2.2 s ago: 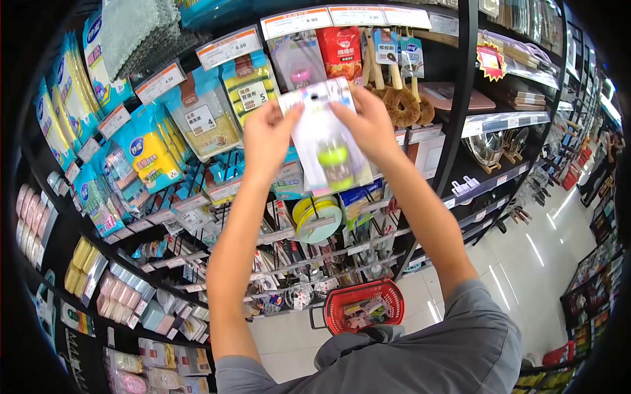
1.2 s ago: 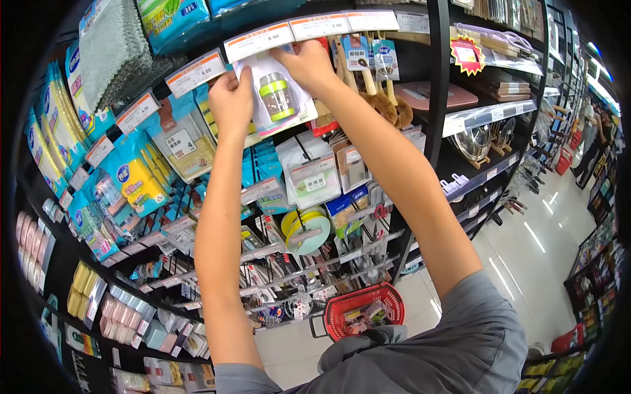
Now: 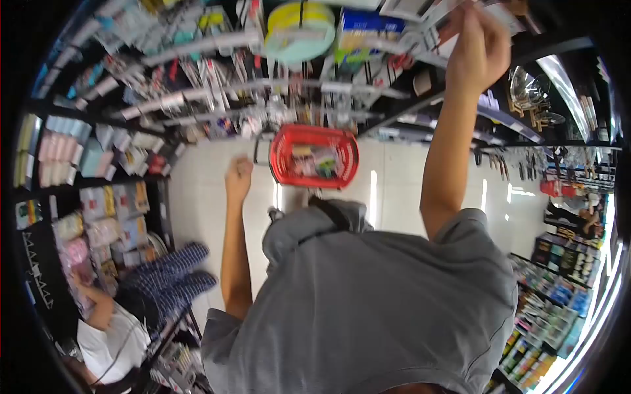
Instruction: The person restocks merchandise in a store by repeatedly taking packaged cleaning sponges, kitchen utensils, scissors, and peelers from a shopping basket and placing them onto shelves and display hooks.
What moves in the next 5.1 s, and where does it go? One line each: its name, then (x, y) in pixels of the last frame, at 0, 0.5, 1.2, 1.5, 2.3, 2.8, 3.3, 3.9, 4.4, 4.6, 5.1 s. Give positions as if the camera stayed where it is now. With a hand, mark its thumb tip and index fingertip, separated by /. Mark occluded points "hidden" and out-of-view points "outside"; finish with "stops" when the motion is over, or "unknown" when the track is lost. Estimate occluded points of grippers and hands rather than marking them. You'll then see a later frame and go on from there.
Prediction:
spoon on dark blue card: (304, 158) hidden hidden hidden hidden (275, 152) (223, 211) (147, 293) (142, 322) (144, 309) (100, 214)
fork on white card: hidden hidden hidden hidden hidden (286, 152) (249, 197) (207, 228) (176, 238) (178, 238) (158, 226)
orange peeler on card: hidden hidden hidden hidden hidden hidden hidden (198, 260) (188, 270) (189, 271) (179, 252)
left hand: (255, 172)/(247, 166) (272, 269)/(273, 279) (296, 283)/(298, 288) (292, 264)/(290, 269) (297, 273)/(294, 280) (290, 249)/(289, 255) (238, 220)/(247, 207) (214, 255)/(203, 239) (191, 263)/(195, 253) (178, 262)/(187, 251) (164, 226)/(164, 222)
right hand: (456, 18)/(461, 14) (356, 254)/(357, 253) (297, 166)/(292, 158) (296, 171)/(289, 164) (311, 147)/(307, 140) (292, 166)/(286, 162) (274, 243)/(266, 242) (232, 232)/(216, 211) (199, 249)/(192, 229) (200, 245)/(193, 226) (171, 190)/(171, 191)

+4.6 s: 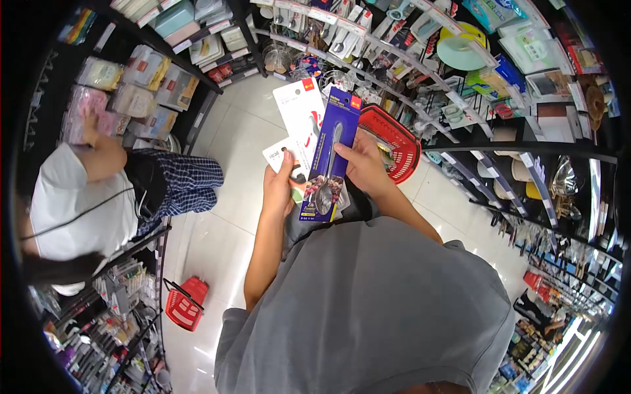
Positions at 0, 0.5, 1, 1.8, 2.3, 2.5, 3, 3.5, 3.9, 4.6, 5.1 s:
spoon on dark blue card: (330, 156) (315, 86) (303, 59) (301, 29) (301, 29) (308, 26) hidden hidden hidden (325, 2) (325, 2)
fork on white card: (305, 126) (263, 105) (268, 133) (266, 197) (267, 192) (267, 191) (269, 132) (282, 113) (288, 115) (303, 153) (320, 159)
orange peeler on card: (289, 169) (278, 145) (264, 152) (249, 203) (251, 199) (251, 199) (259, 143) (268, 118) (272, 116) (301, 87) (350, 73)
left hand: (289, 151)/(298, 147) (272, 109)/(270, 106) (263, 130)/(259, 126) (261, 187)/(264, 191) (262, 182)/(266, 186) (262, 181)/(265, 186) (268, 131)/(268, 128) (268, 108)/(270, 109) (271, 113)/(272, 108) (302, 82)/(300, 71) (351, 67)/(356, 55)
right hand: (337, 146)/(336, 124) (319, 79)/(311, 81) (309, 61)/(313, 54) (311, 17)/(315, 12) (315, 13)/(318, 10) (323, 11)/(325, 7) (285, 87)/(288, 84) (283, 114)/(288, 113) (289, 115)/(294, 114) (302, 148)/(309, 149) (318, 155)/(325, 158)

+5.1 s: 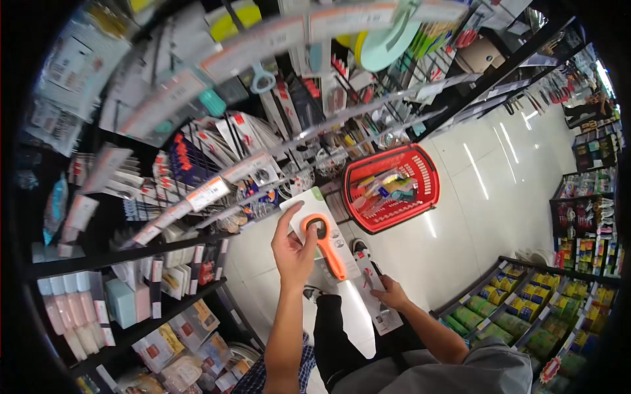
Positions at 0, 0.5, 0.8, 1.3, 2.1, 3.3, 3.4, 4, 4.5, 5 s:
fork on white card: (376, 291) (393, 289) (411, 284) (427, 267) (417, 271) (292, 388) (289, 388) (303, 376) (344, 235) (304, 164)
orange peeler on card: (320, 237) (285, 166) (289, 143) (267, 113) (272, 120) hidden hidden hidden (272, 85) hidden
left hand: (312, 226)/(295, 204) (277, 148)/(258, 123) (296, 111)/(272, 84) (262, 91)/(242, 77) (260, 78)/(234, 61) outside/(267, 377) outside/(266, 378) (296, 391)/(285, 371) (278, 363)/(274, 354) (335, 370)/(329, 365)
right hand: (371, 293)/(377, 282) (394, 287)/(399, 274) (413, 280)/(417, 267) (428, 264)/(430, 254) (418, 268)/(422, 257) outside/(302, 379) outside/(302, 383) (298, 372)/(292, 352) (341, 222)/(340, 214) (303, 153)/(305, 151)

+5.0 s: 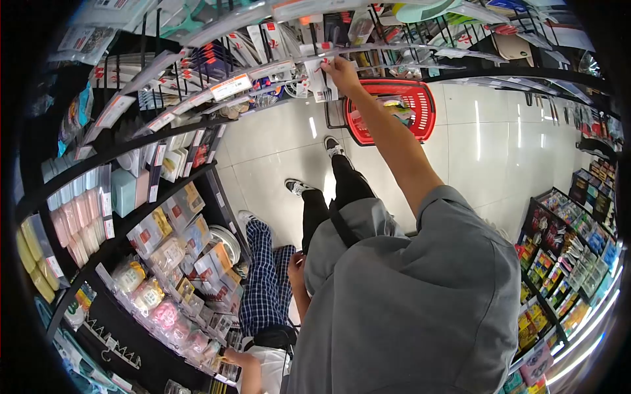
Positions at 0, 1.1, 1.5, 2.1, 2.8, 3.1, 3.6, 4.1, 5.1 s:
white rice paddle with blue and yellow card: hidden hidden hidden (363, 115) (369, 115) (368, 106) (348, 146) (292, 302) (223, 214)
teal scissors on white card: hidden hidden hidden hidden (387, 115) (389, 104) (376, 151) (329, 309) (317, 200)
left hand: (303, 257)/(299, 252) (321, 265)/(319, 260) (339, 271)/(339, 267) (375, 286)/(375, 288) (380, 282)/(382, 286) (380, 281)/(382, 285) (332, 263)/(334, 259) (295, 295)/(284, 275) (214, 206)/(218, 199)
right hand: (321, 64)/(323, 62) (392, 199)/(393, 198) (421, 215)/(420, 215) (380, 123)/(374, 114) (380, 113)/(375, 111) (391, 113)/(390, 107) (367, 168)/(364, 161) (317, 292)/(302, 296) (307, 205)/(303, 194)

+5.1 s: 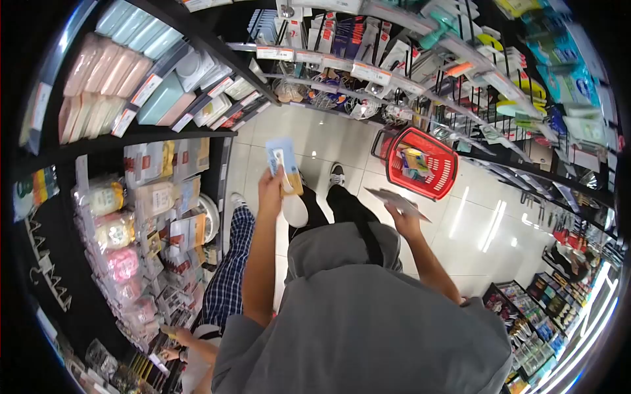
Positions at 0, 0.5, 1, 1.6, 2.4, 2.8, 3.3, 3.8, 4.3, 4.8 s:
white rice paddle with blue and yellow card: (287, 179) (264, 73) (263, 65) (262, 65) hidden hidden hidden hidden hidden hidden
teal scissors on white card: (397, 204) (380, 227) (366, 225) (363, 225) (338, 197) (379, 216) (427, 246) (454, 205) (461, 197) (505, 210)
left hand: (279, 166)/(283, 163) (262, 71)/(264, 71) (262, 59)/(263, 58) (269, 54)/(264, 54) (337, 200)/(340, 175) (370, 220)/(368, 192) (389, 261)/(399, 236) (419, 224)/(431, 208) (432, 214)/(438, 199) (491, 228)/(496, 208)
right hand: (387, 205)/(386, 194) (368, 223)/(371, 214) (353, 221)/(358, 212) (351, 224)/(355, 214) (376, 205)/(387, 185) (394, 252)/(398, 241) (462, 238)/(465, 235) (462, 218)/(466, 209) (471, 206)/(469, 196) (509, 213)/(507, 207)

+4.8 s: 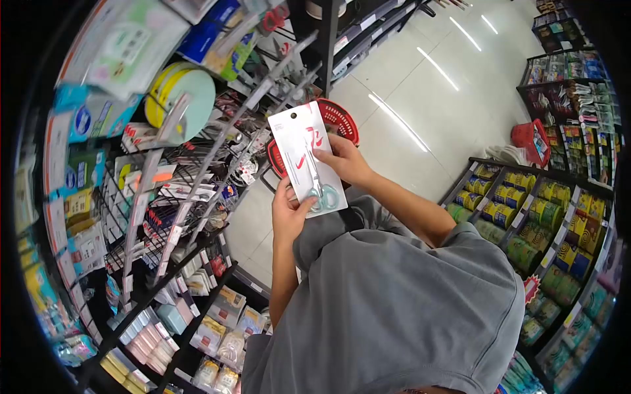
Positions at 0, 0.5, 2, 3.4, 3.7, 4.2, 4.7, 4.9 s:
teal scissors on white card: (308, 160) (317, 84) outside hidden hidden hidden hidden hidden
left hand: (313, 200)/(296, 177) (308, 166)/(300, 154) (299, 194)/(294, 186) (315, 230)/(309, 229) (322, 244)/(316, 245) (324, 285)/(322, 288) (355, 292)/(357, 297) (366, 290)/(367, 297)
right hand: (314, 155)/(312, 148) (327, 78)/(319, 66) outside (326, 102)/(324, 98) (379, 187)/(381, 184) (388, 242)/(393, 242) (330, 161)/(328, 157) (309, 151)/(308, 147)

